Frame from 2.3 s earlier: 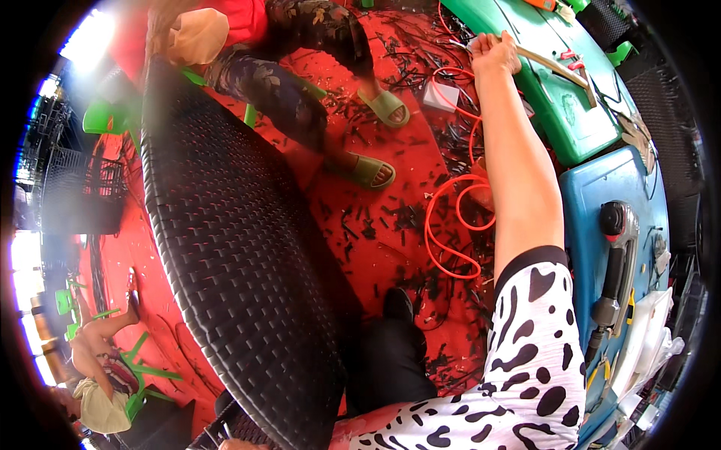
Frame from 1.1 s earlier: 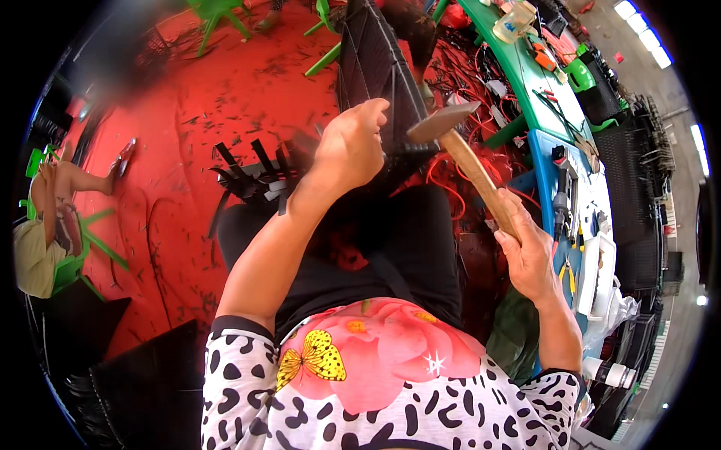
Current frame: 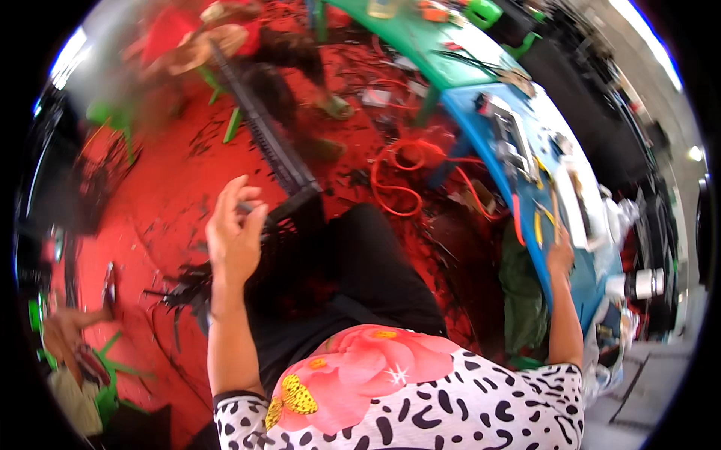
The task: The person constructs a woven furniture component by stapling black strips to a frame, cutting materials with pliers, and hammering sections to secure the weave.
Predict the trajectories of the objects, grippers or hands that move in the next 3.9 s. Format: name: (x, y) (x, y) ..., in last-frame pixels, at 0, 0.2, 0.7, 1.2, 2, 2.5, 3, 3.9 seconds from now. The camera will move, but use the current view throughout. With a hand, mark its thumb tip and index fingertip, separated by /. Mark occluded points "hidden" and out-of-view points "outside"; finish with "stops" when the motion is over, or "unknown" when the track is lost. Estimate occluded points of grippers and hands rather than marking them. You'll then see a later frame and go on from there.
black woven rattan panel: (276, 157) (269, 163) (240, 156) (240, 168) (233, 173) (245, 168) (247, 143) (250, 144)
wooden-handled hammer: (557, 214) (559, 207) (546, 227) stops
left hand: (257, 204)/(244, 176) (255, 194)/(246, 173) (246, 193)/(253, 184) (276, 202)/(279, 201) (293, 219)/(282, 211) (288, 221)/(277, 208) (286, 221)/(282, 201) (272, 226)/(281, 201)
right hand: (555, 240)/(560, 221) (557, 227)/(563, 210) (275, 219)/(267, 193) (282, 222)/(285, 229) (248, 162)/(269, 172) (253, 168)/(268, 161) (257, 182)/(264, 173) (281, 198)/(281, 202)

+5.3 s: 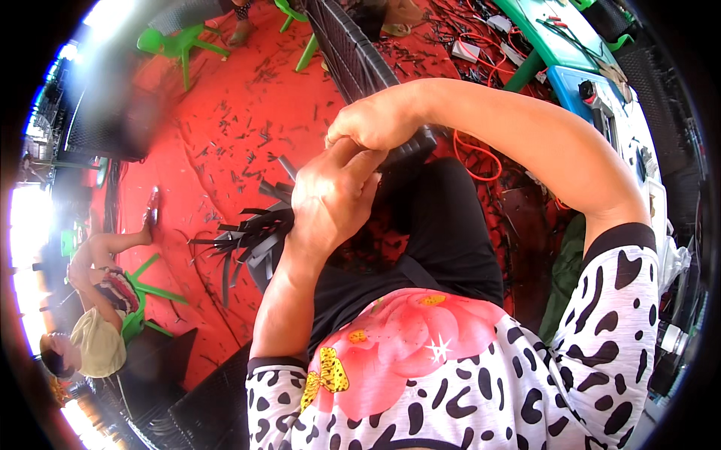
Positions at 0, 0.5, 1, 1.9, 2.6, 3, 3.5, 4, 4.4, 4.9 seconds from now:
black woven rattan panel: (363, 77) (358, 89) (350, 95) (347, 80) (379, 89) (395, 97) (374, 99) (355, 105) (338, 108) (336, 109)
gray pneumatic staple gun: (597, 110) (597, 110) (597, 110) (597, 110) (597, 110) (596, 109) (607, 120) (552, 146) (486, 163) (474, 149)
orange air hose: (478, 155) (478, 155) (478, 155) (478, 155) (478, 155) (478, 155) (481, 128) (445, 158) (428, 190) (422, 186)
left hand: (369, 174)/(380, 145) (371, 168)/(371, 149) (377, 164)/(373, 148) (381, 164)/(373, 152) (363, 164)/(361, 153) (371, 170)/(368, 155) (382, 172)/(377, 154) (372, 163)/(378, 142) (376, 162)/(382, 143) (377, 164)/(385, 147)
right hand: (359, 147)/(342, 147) (391, 168)/(382, 156) (390, 158)/(387, 154) (381, 148)/(375, 137) (520, 144)/(522, 139) (582, 119)/(597, 128) (602, 128)/(606, 128) (575, 226)/(569, 204) (531, 260)/(520, 222) (529, 248)/(531, 233)

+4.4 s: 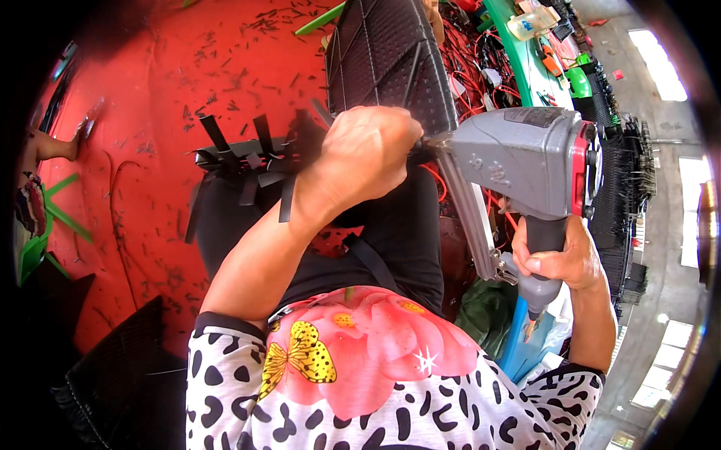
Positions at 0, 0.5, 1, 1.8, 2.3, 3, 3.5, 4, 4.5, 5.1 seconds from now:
black woven rattan panel: (389, 79) (384, 80) (380, 78) (380, 69) (422, 75) (420, 88) (423, 103) (432, 85) stops
gray pneumatic staple gun: (530, 180) (521, 164) (514, 141) (508, 125) (579, 182) (557, 182) stops
orange air hose: (437, 186) (432, 177) (470, 207) (489, 220) (514, 171) (504, 173) (517, 181) (475, 168) (482, 171) (478, 163)
left hand: (396, 143)/(411, 128) (396, 144)/(410, 134) (401, 144)/(410, 135) (393, 151)/(405, 92) (402, 142)/(402, 121) (370, 140)/(375, 121) (378, 139)/(385, 118) (390, 149)/(402, 119) (380, 154)/(395, 120) (382, 155)/(396, 120)
right hand: (529, 261)/(520, 233) (532, 251)/(528, 242) (547, 228)/(536, 199) (554, 207)/(535, 176) (561, 201)/(559, 172) (538, 181)/(550, 179) (549, 251)/(558, 244) (543, 265)/(543, 260) (505, 275)/(504, 276) (474, 274)/(470, 274)

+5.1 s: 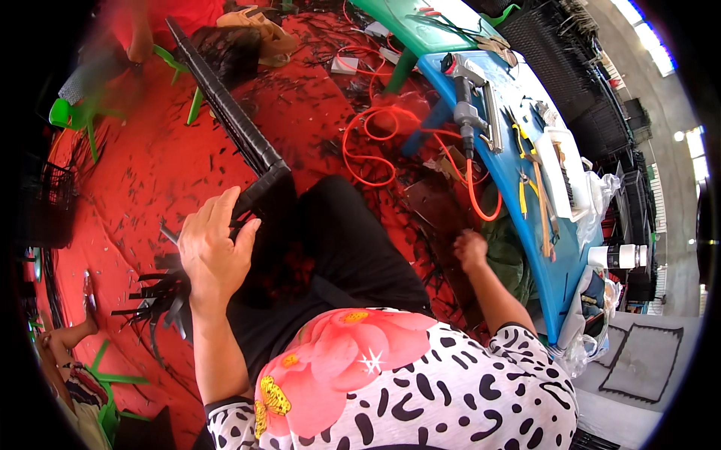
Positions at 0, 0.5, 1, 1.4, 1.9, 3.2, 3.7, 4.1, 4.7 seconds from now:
black woven rattan panel: (242, 135) (238, 137) (215, 155) (190, 158) (185, 150) (199, 140) (204, 127) stops
left hand: (249, 220)/(234, 188) (246, 221)/(232, 188) (212, 206)/(185, 173) (197, 200)/(157, 176) (243, 179)/(234, 166) (246, 214)/(244, 189) (240, 211)/(242, 187) (240, 226)/(244, 193) (240, 231)/(244, 197)
right hand: (464, 225)/(461, 228) (452, 155)/(453, 157) (322, 184)/(307, 166) (242, 204)/(214, 165) (257, 153)/(252, 169) (221, 165)/(234, 156) (240, 178)/(250, 171) (245, 184)/(244, 197) (251, 191)/(244, 210)

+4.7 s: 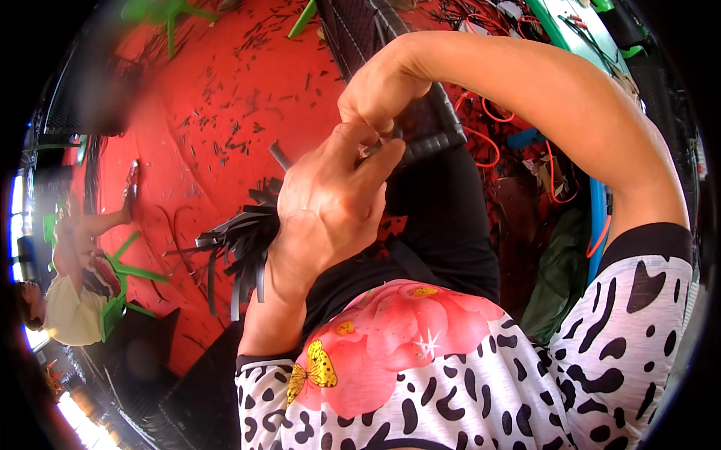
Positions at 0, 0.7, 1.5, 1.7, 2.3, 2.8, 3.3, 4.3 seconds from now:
black woven rattan panel: (363, 43) (365, 39) (377, 68) (376, 68) (371, 72) (378, 75) (382, 73) (376, 74)
left hand: (370, 179)/(396, 144) (369, 173)/(392, 134) (374, 162)/(381, 134) (377, 159)/(380, 134) (385, 161)/(386, 139) (380, 163)/(386, 142) (378, 163)/(387, 140) (385, 158)/(385, 138)
right hand: (392, 136)/(369, 152) (371, 103)/(347, 94) (388, 174)/(387, 165) (392, 171)/(385, 163) (409, 133)/(409, 126) (410, 158)/(402, 115) (410, 156)/(401, 116) (412, 151)/(395, 116)

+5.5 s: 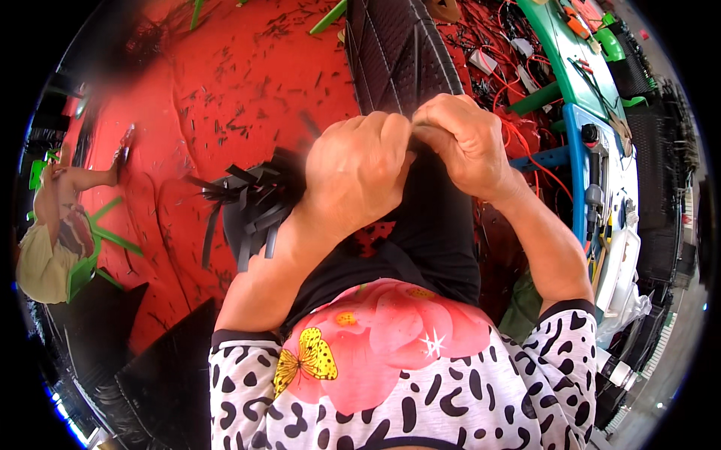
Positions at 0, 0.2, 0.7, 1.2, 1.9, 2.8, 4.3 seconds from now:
black woven rattan panel: (400, 70) (396, 67) (409, 52) (440, 80) (409, 70) (359, 71) (417, 62)
gray pneumatic staple gun: (596, 169) (596, 169) (596, 169) (593, 148) (606, 170) (543, 168) (608, 174)
orange air hose: (520, 148) (520, 148) (520, 148) (520, 148) (503, 138) (435, 203) (569, 181)
left hand: (402, 151)/(396, 137) (396, 153)/(393, 138) (398, 152)/(408, 133) (393, 148)/(400, 134) (397, 153)/(436, 100) (395, 133)/(433, 64) (378, 145)/(383, 73)
right hand: (417, 124)/(424, 117) (407, 122)/(410, 113) (402, 110)/(393, 93) (581, 152)/(602, 144) (596, 169)/(599, 172) (538, 249)/(540, 238) (603, 184)/(603, 176)

